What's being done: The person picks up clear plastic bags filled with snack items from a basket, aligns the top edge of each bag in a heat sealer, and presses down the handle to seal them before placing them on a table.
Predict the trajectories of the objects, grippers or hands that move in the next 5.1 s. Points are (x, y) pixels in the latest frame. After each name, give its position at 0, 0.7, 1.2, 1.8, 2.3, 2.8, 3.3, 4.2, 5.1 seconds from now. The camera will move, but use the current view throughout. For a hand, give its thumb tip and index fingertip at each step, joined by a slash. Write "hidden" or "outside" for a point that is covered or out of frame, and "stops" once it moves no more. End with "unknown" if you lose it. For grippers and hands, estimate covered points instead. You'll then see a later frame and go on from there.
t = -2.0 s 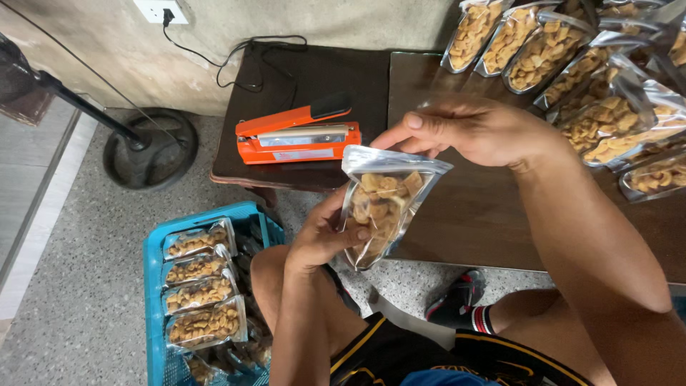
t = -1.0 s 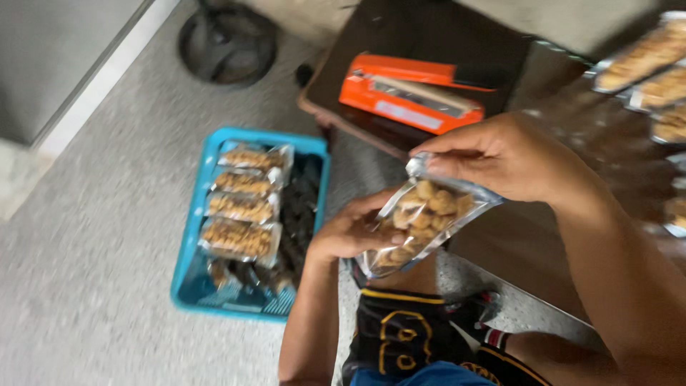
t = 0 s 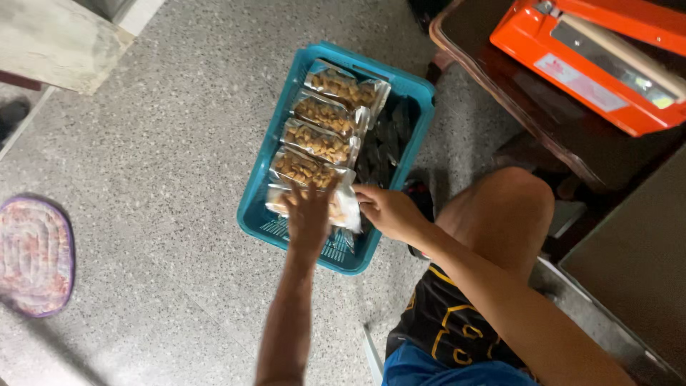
orange heat sealer: (595, 64) (595, 64) (595, 64) (595, 64) (595, 64) (595, 64) (622, 44) (604, 49) (616, 48)
clear snack pouch: (319, 209) (282, 192) hidden hidden hidden (297, 214) stops
clear snack pouch: outside outside outside outside outside outside outside (679, 125) (679, 123)
left hand: (323, 214)/(335, 176) (313, 192)/(302, 164) (620, 139)/(635, 126) outside outside outside (639, 117)/(619, 128) (637, 97)/(614, 108) (646, 100)/(618, 107)
right hand: (361, 207)/(353, 188) (360, 192)/(346, 175) (638, 163)/(656, 119) outside outside outside outside outside outside

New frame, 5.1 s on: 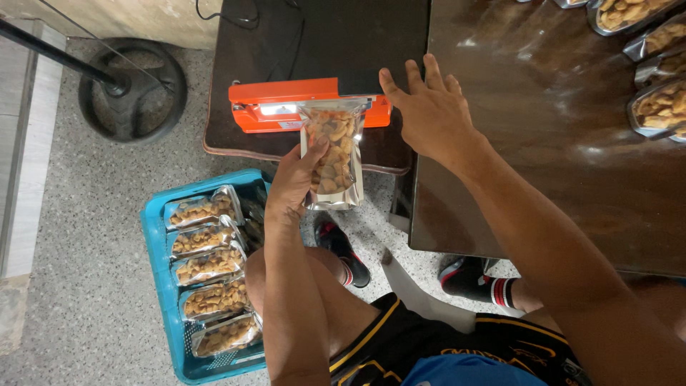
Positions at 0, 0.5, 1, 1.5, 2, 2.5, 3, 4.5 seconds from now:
clear snack pouch: (332, 153) (335, 154) (364, 167) (359, 163) (180, 215) (221, 212) (235, 210) (235, 210)
clear snack pouch: hidden hidden (667, 102) (667, 102) (667, 102) (667, 102) (667, 102) (354, 144)
left hand: (325, 140)/(333, 142) (326, 141)/(334, 145) (356, 181)/(353, 161) (355, 188)/(345, 153) (181, 209)/(174, 222) (229, 194)/(219, 201) (260, 136)/(262, 135) (377, 154)/(368, 140)
right hand: (418, 118)/(383, 72) (419, 114)/(383, 73) (412, 100)/(398, 62) (382, 110)/(368, 79) (244, 169)/(214, 130) (246, 166)/(223, 134) (384, 88)/(379, 49) (439, 93)/(438, 38)

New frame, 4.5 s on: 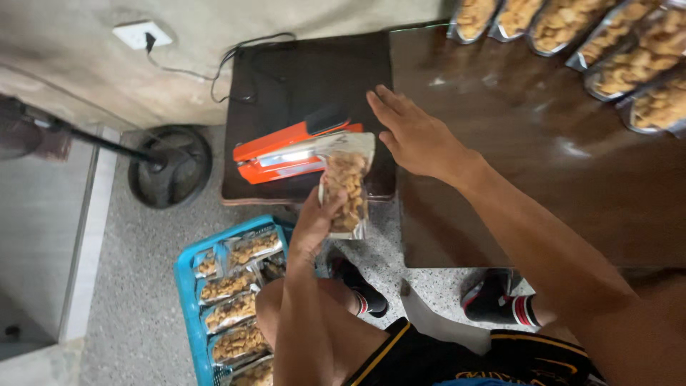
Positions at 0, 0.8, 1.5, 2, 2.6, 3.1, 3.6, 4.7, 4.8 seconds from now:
clear snack pouch: (345, 186) (332, 192) (330, 192) (326, 194) (382, 199) (392, 197) (367, 167) (243, 274) (227, 271)
left hand: (345, 191)/(343, 181) (316, 187)/(321, 184) (315, 186)/(319, 185) (313, 192)/(317, 187) (370, 235)/(362, 197) (378, 235)/(368, 191) (344, 216)/(327, 182) (232, 256)/(223, 251) (239, 240)/(237, 231)
right hand: (384, 136)/(373, 97) (389, 148)/(360, 116) (387, 144)/(359, 119) (379, 150)/(355, 124) (375, 144)/(380, 149) (375, 157)/(372, 153) (380, 148)/(366, 129) (255, 265)/(237, 250) (264, 254)/(244, 237)

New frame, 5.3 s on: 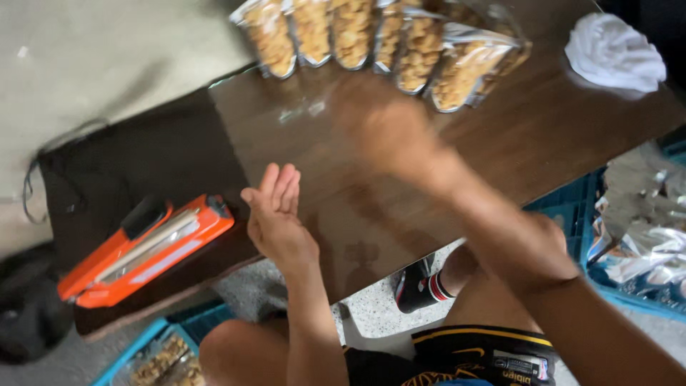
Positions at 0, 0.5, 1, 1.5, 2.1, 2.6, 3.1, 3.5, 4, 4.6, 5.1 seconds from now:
orange heat sealer: (147, 253) (147, 253) (147, 253) (181, 236) (183, 236) (185, 232) (183, 233) (171, 233) (149, 248) stops
clear snack pouch: (463, 70) (467, 65) (321, 216) (217, 269) (213, 270) (212, 267) (213, 267) (222, 269) (248, 280) (198, 288) outside
left hand: (245, 198)/(272, 171) (355, 135)/(353, 122) (333, 239)/(304, 198) (199, 270)/(210, 250) (189, 267)/(207, 257) (192, 263)/(209, 259) (192, 264)/(206, 255) (214, 278)/(213, 259) (256, 304)/(234, 262) (221, 312)/(188, 286) outside
right hand: (353, 129)/(344, 99) (483, 63)/(483, 53) (308, 176)/(300, 163) (242, 193)/(196, 177) (260, 193)/(214, 181) (257, 190)/(217, 179) (258, 190)/(216, 180) (241, 187)/(196, 172) (203, 252)/(203, 245) (197, 247)/(166, 239) (136, 360)/(99, 350)

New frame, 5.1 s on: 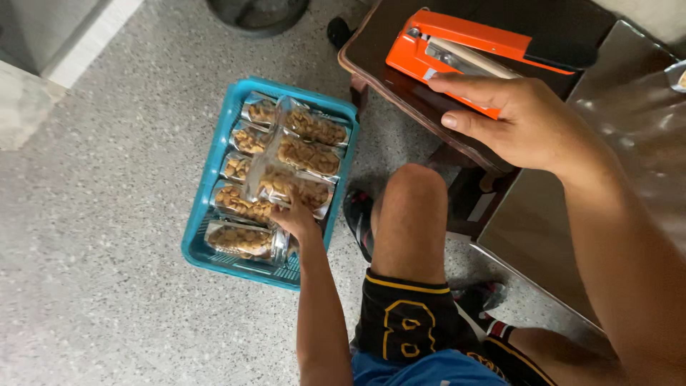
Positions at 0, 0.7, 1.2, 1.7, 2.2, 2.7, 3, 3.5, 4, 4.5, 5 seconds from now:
orange heat sealer: (472, 62) (472, 62) (472, 62) (472, 62) (472, 62) (472, 62) (504, 61) (494, 56) stops
clear snack pouch: outside outside outside outside outside (510, 136) (473, 126) (478, 117) (485, 111) stops
left hand: (294, 184)/(280, 199) (365, 118)/(371, 124) outside outside outside (524, 128)/(516, 128) (478, 107)/(483, 111) (484, 94)/(486, 104) (490, 84)/(489, 100) (485, 89)/(482, 100) (489, 89)/(490, 102)
right hand: (448, 122)/(437, 82) (469, 112)/(462, 70) outside outside outside (635, 94)/(672, 34) (594, 102)/(599, 43) (586, 112)/(589, 50) (586, 119)/(588, 53) (591, 123)/(587, 54) (589, 118)/(589, 49)

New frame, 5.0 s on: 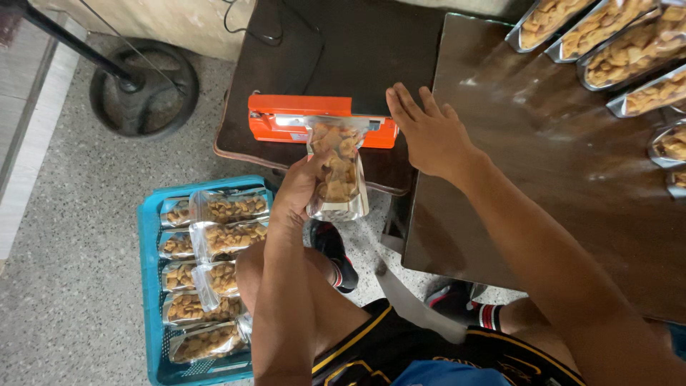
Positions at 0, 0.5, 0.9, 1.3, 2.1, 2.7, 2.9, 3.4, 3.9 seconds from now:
orange heat sealer: (322, 120) (305, 118) stops
clear snack pouch: (337, 166) (374, 195) (389, 198) (403, 177) (216, 306) (230, 306) stops
clear snack pouch: (669, 145) (669, 145) (669, 145) (669, 145) (669, 145) (669, 145) (669, 145) outside (521, 149)
left hand: (327, 150)/(339, 155) (369, 195)/(372, 171) (389, 199)/(389, 166) (407, 196)/(404, 153) (217, 300)/(210, 306) (246, 229)/(239, 221) (342, 155)/(340, 147) (585, 76)/(577, 69) (527, 170)/(525, 102)
right hand: (422, 139)/(391, 88) (425, 146)/(417, 111) (453, 145)/(420, 122) (472, 132)/(448, 120) (254, 220)/(226, 204) (334, 180)/(316, 152) (412, 150)/(407, 116) outside (595, 112)/(586, 98)

